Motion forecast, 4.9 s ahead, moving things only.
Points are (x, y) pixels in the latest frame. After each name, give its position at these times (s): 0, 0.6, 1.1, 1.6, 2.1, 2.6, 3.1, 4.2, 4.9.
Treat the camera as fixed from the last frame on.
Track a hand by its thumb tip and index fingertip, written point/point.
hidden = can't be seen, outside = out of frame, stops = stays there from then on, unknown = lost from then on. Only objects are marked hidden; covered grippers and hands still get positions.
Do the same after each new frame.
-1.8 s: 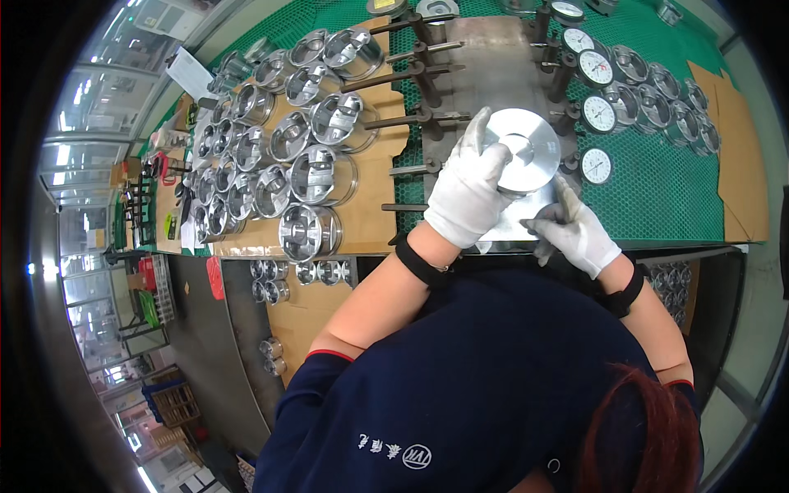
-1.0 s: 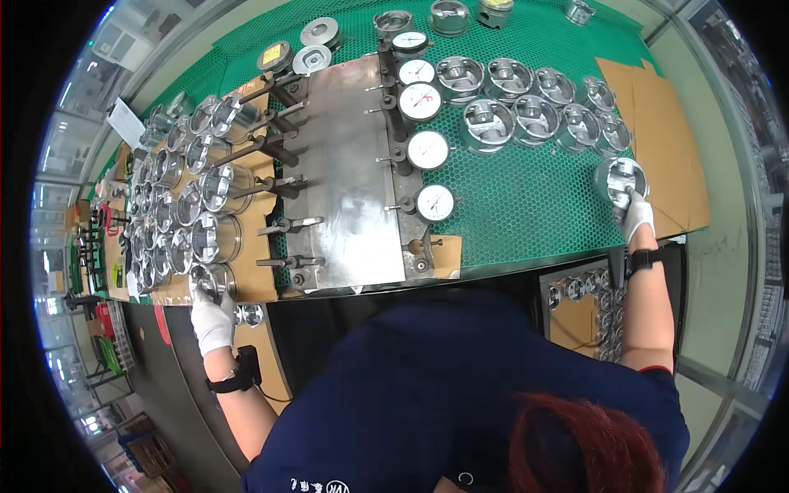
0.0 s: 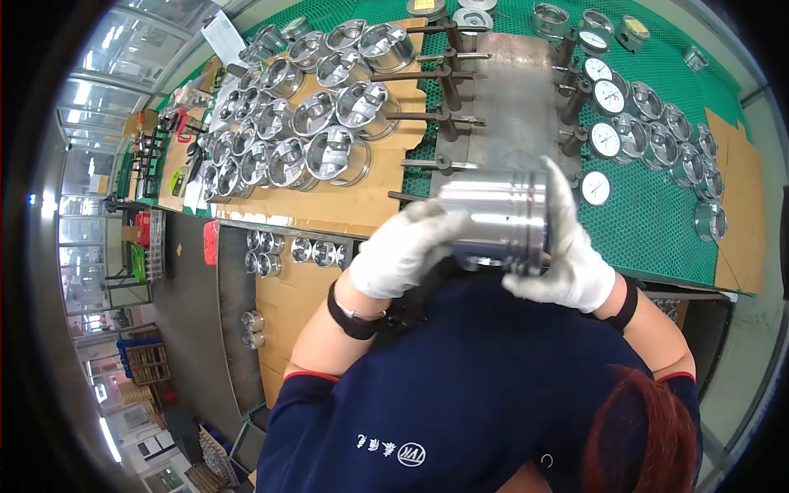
machined aluminium piston: (496, 222) (525, 191) (526, 166) (526, 163) (527, 162) (657, 238) (706, 270) (712, 266) (712, 266)
machined aluminium piston: (337, 157) (337, 157) (337, 157) (337, 157) (337, 157) (337, 157) (339, 149) (513, 188) (524, 161)
left hand: (458, 236)/(465, 215) (512, 222)/(514, 182) (515, 205)/(519, 166) (518, 197)/(522, 160) (521, 195)/(521, 159) (494, 173)/(489, 110) (352, 163)/(335, 147) (495, 224)/(502, 165) (520, 201)/(519, 160)
right hand: (509, 281)/(538, 163) (535, 239)/(554, 180) (535, 240)/(552, 198) (534, 238)/(553, 196) (532, 238)/(554, 195) (676, 240)/(658, 234) (714, 274)/(705, 276) (510, 221)/(531, 143) (534, 238)/(554, 197)

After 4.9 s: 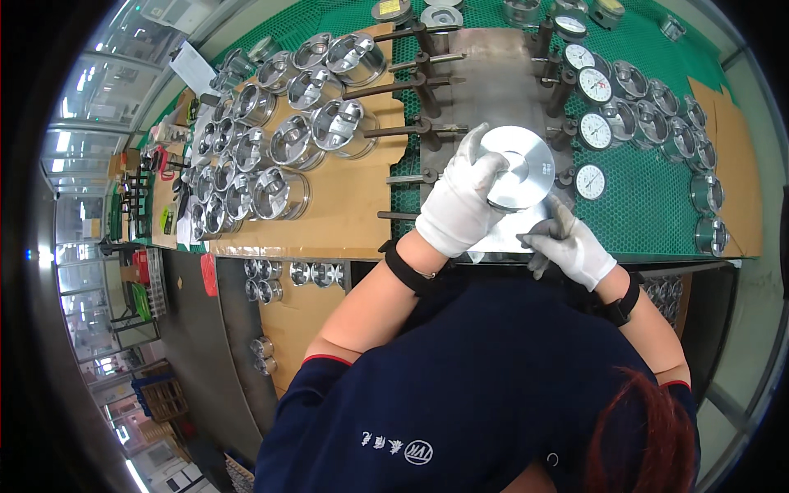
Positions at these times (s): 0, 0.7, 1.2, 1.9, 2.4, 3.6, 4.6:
machined aluminium piston: (513, 168) (519, 172) (683, 188) (686, 186) stops
machined aluminium piston: (280, 195) (280, 195) (280, 193) (312, 228) (478, 239) (523, 204) (515, 169)
left hand: (513, 206)/(506, 164) (514, 202)/(503, 165) (327, 166)/(286, 142) (305, 197)/(300, 211) (450, 194)/(478, 205) (498, 224)/(491, 164) (507, 207)/(501, 169)
right hand: (531, 241)/(547, 193) (533, 244)/(547, 186) (695, 192)/(683, 193) (679, 190)/(687, 175) (606, 92)/(566, 76) (552, 225)/(554, 129) (530, 240)/(546, 190)

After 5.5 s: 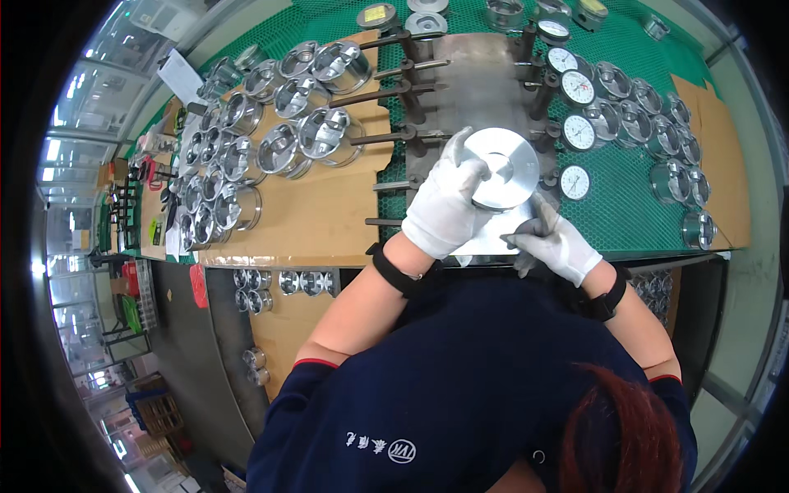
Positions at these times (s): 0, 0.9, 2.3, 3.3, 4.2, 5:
machined aluminium piston: (499, 169) (638, 174) (646, 171) stops
machined aluminium piston: (329, 136) (329, 136) (498, 196) (502, 172) (669, 193) (613, 169)
machined aluminium piston: (284, 150) (284, 150) (284, 150) (284, 150) (285, 150) (310, 229)
left hand: (494, 206)/(483, 172) (350, 148)/(339, 126) (485, 231)/(486, 189) (495, 213)/(494, 176) (326, 145)/(296, 125) (298, 197)/(308, 206)
right hand: (514, 244)/(533, 195) (645, 177)/(641, 185) (502, 233)/(517, 162) (517, 240)/(533, 193) (672, 214)/(662, 205) (619, 207)/(620, 186)

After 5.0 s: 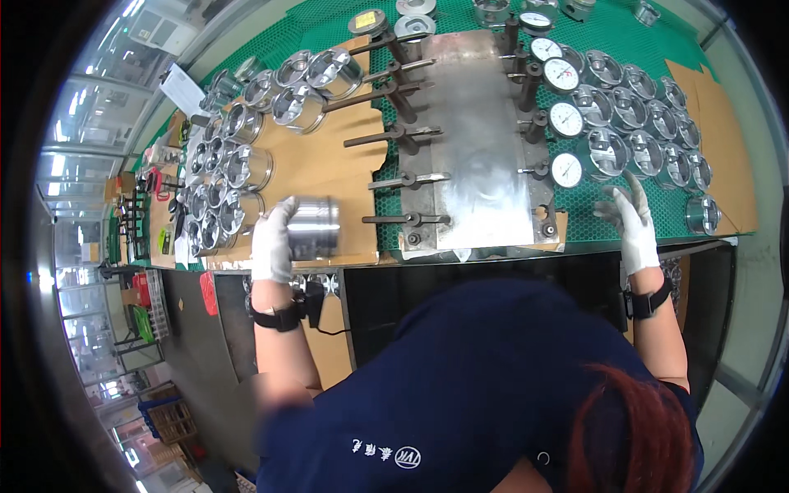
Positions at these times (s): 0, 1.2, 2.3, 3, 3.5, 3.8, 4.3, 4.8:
machined aluminium piston: (308, 228) (481, 170) (510, 190) (680, 218) stops
left hand: (295, 197)/(306, 205) (490, 213)/(483, 166) (494, 210)/(489, 168) (348, 181)/(350, 163) (302, 194)/(293, 187) (230, 212)/(218, 200) (248, 197)/(220, 175) (255, 205)/(221, 171)
right hand: (614, 192)/(616, 171) (512, 238)/(526, 191) (530, 230)/(538, 170) (685, 221)/(678, 229) (684, 239)/(686, 240) (677, 243)/(680, 244) (665, 267)/(669, 266) (660, 284)/(664, 284)

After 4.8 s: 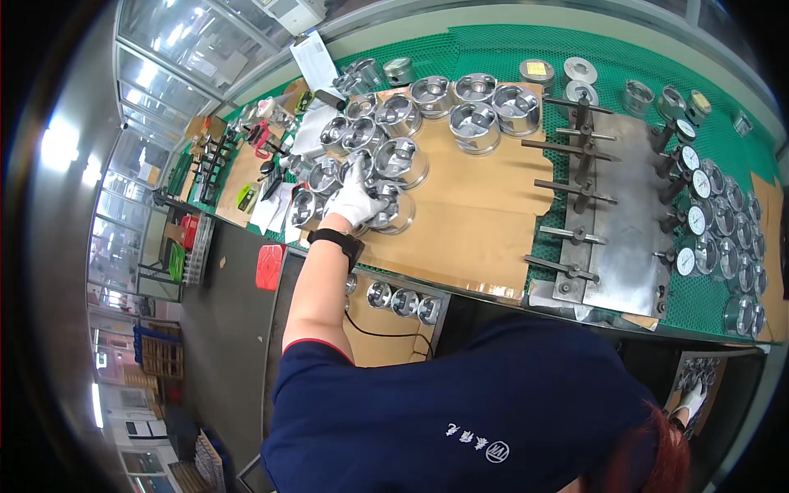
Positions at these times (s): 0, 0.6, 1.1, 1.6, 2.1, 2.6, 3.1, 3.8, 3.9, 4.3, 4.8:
machined aluminium piston: (390, 208) (408, 207) (470, 233) (467, 235) (620, 281) (633, 266) (640, 250) (641, 239) (644, 239) (708, 306) (712, 307)
machined aluminium piston: (343, 210) (361, 211) (407, 224) stops
machined aluminium piston: (401, 163) (404, 163) (471, 179) stops
machined aluminium piston: (357, 169) (361, 168) (418, 176) stops
left hand: (387, 202)/(360, 153) (399, 203)/(386, 173) (457, 215)/(449, 190) (499, 249)/(483, 243) (606, 277)/(614, 265) (621, 292)/(642, 246) (624, 281)/(637, 244) (626, 270)/(639, 233) (629, 268)/(639, 234) (633, 270)/(640, 217) (432, 214)/(412, 216)
right hand: (702, 378)/(703, 380) (704, 366)/(707, 365) (730, 325)/(734, 319) (727, 261)/(733, 235) (626, 332)/(644, 240) (623, 286)/(644, 220) (640, 301)/(645, 270) (638, 300)/(647, 265) (639, 300)/(651, 259) (726, 299)/(712, 293) (722, 312)/(720, 315)

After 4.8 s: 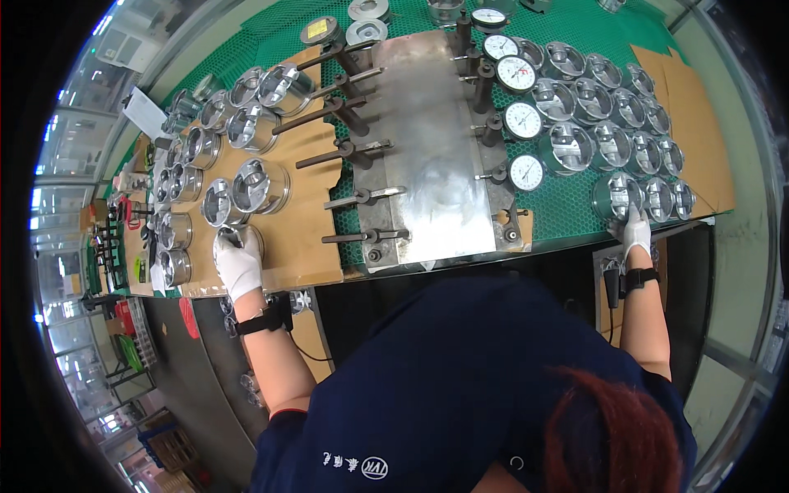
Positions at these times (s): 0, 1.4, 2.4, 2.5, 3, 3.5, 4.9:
machined aluminium piston: (645, 152) (645, 152) (645, 152) (645, 152) (645, 152) (645, 152) (672, 186)
machined aluminium piston: (618, 197) (620, 197) (620, 197) (620, 197) (620, 197) (620, 197) (638, 227)
machined aluminium piston: (238, 244) (442, 195) (443, 172) (441, 172) (591, 241) (585, 208) (588, 211)
left hand: (250, 229)/(237, 238) (439, 229)/(429, 166) (447, 207)/(424, 142) (445, 206)/(422, 145) (481, 264)/(501, 225) (516, 293)/(515, 273) (584, 191)/(605, 148)
right hand: (633, 201)/(634, 203) (479, 241)/(486, 189) (471, 239)/(486, 188) (468, 240)/(485, 188) (607, 244)/(598, 232) (623, 193)/(642, 169) (652, 220)/(664, 196)

